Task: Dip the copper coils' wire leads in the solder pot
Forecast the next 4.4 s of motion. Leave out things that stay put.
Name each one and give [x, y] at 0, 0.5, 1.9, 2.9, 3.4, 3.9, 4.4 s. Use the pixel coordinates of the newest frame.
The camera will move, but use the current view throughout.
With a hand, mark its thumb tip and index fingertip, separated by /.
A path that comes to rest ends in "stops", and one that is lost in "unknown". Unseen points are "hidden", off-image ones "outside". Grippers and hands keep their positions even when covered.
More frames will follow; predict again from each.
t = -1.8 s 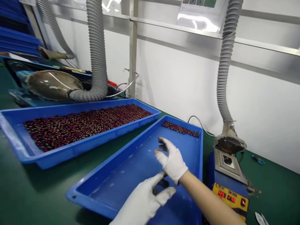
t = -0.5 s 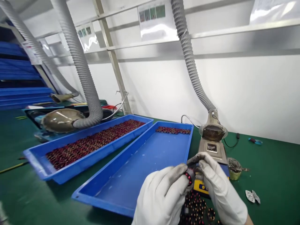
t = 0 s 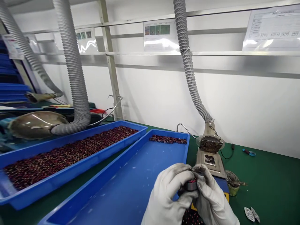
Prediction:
copper-wound ring coil: [191, 184] [190, 190] [182, 188] [185, 185] [185, 187] [182, 189] [186, 189]
left hand: [190, 191]/[194, 178] [187, 192]/[191, 181] [176, 177]/[178, 178] [177, 190]/[183, 183] [176, 192]/[182, 192] [179, 179]/[182, 175] [170, 181]/[169, 169]
right hand: [200, 183]/[197, 170] [194, 187]/[194, 189] [186, 188]/[183, 181] [189, 185]/[186, 179] [186, 187]/[187, 179] [183, 194]/[181, 198] [182, 191]/[185, 201]

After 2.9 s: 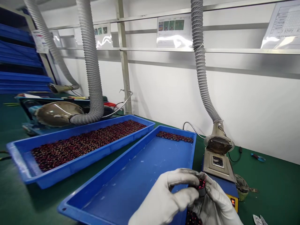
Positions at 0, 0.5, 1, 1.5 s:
left hand: [193, 190]/[199, 183] [193, 191]/[200, 193] [196, 178]/[197, 175] [186, 179]/[185, 167]
right hand: [206, 186]/[201, 179] [201, 187]/[201, 179] [197, 193]/[197, 199] [197, 191]/[202, 202]

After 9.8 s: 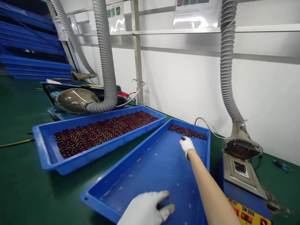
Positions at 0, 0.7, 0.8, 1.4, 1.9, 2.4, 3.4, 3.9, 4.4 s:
copper-wound ring coil: hidden hidden hidden outside [280, 214] [265, 224] [247, 206] [255, 207] [245, 219]
left hand: [171, 204]/[171, 198] outside outside outside outside/[269, 196] outside/[262, 212] [233, 208]/[247, 207] [232, 200]/[225, 175] [227, 197]/[234, 200]
right hand: [177, 137]/[178, 135] outside unknown

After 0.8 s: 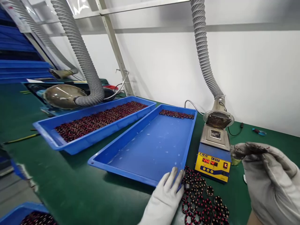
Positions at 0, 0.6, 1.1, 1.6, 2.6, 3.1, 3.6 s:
copper-wound ring coil: hidden [192, 162] [202, 143] [193, 150] [190, 146] [187, 142] [180, 149]
left hand: [180, 191]/[182, 188] [186, 167]/[190, 164] [192, 154]/[195, 133] [189, 154]/[194, 145] [179, 147]/[188, 146] [179, 143]/[179, 131] [173, 140]/[174, 140]
right hand: [266, 158]/[259, 150] [212, 146]/[205, 137] [196, 149]/[198, 140] [200, 143]/[197, 145] [182, 149]/[190, 139] [195, 145]/[190, 136] [185, 150]/[181, 141]

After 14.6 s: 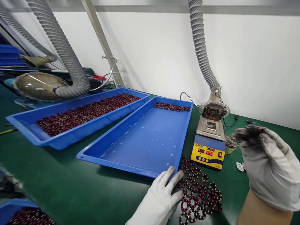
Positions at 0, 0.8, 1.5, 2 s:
copper-wound ring coil: hidden [202, 135] [188, 138] [186, 135]
left hand: [177, 202]/[181, 196] [197, 146]/[190, 120] [179, 139]/[188, 133] [183, 139]/[188, 129]
right hand: [263, 135]/[261, 129] [206, 135]/[202, 132] [204, 131]/[204, 126] [188, 136]/[185, 130]

